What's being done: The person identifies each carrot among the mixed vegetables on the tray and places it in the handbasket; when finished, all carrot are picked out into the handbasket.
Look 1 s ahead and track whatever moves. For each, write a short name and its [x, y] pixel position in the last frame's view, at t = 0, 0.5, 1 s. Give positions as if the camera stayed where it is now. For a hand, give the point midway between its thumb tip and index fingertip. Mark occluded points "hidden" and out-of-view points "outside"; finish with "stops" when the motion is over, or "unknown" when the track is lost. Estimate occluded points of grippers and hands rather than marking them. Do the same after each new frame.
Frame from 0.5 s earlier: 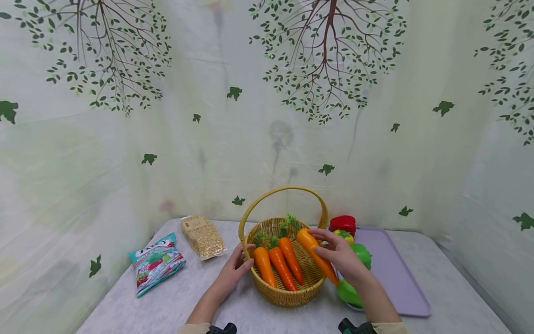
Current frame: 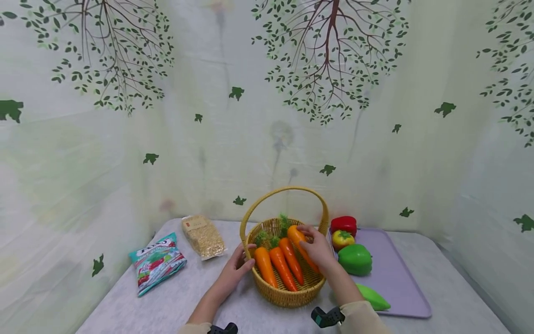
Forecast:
orange carrot with green top: [303, 248] [301, 253] [304, 260]

